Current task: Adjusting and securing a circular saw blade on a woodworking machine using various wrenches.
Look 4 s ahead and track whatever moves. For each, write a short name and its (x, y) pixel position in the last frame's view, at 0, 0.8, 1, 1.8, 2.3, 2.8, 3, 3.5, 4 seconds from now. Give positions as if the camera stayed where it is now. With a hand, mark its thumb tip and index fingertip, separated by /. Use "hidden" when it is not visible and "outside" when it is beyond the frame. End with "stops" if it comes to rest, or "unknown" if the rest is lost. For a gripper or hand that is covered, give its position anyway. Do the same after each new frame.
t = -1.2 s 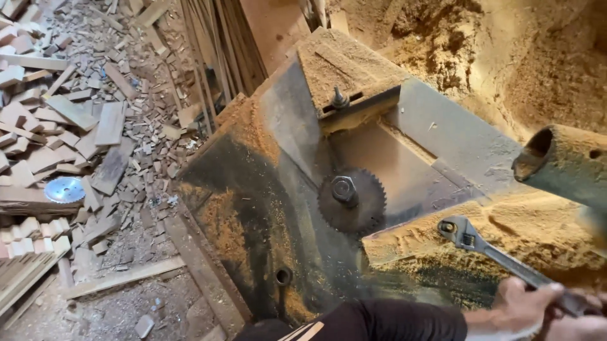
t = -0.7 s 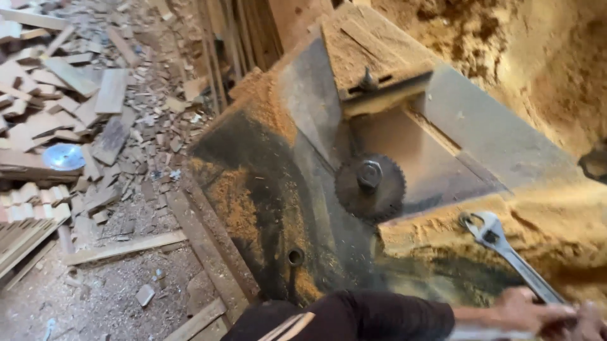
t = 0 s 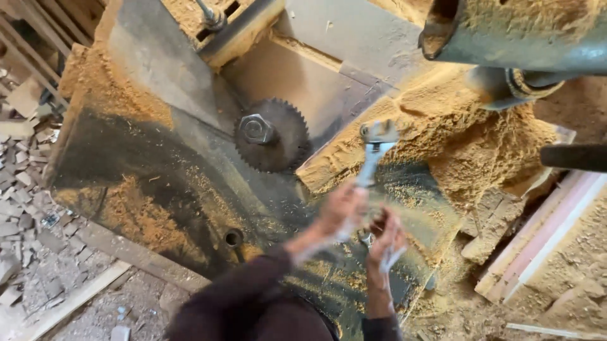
large adjustable wrench: (370, 168) (330, 158) (331, 157) (424, 192) (394, 200) (397, 206) (399, 203) (398, 210) (398, 210)
left hand: (368, 193)/(376, 185) (326, 162)/(325, 169) (328, 163)/(326, 174) (354, 178)/(354, 138) (347, 167)/(349, 140) (268, 140)/(263, 102) (271, 137)/(270, 111) (284, 100)/(274, 95) (274, 97)/(267, 91)
right hand: (399, 214)/(386, 206) (362, 147)/(358, 151) (354, 143)/(348, 153) (413, 169)/(414, 184) (398, 174)/(394, 188) (393, 182)/(391, 189) (395, 190)/(399, 199) (367, 282)/(364, 282) (350, 338)/outside

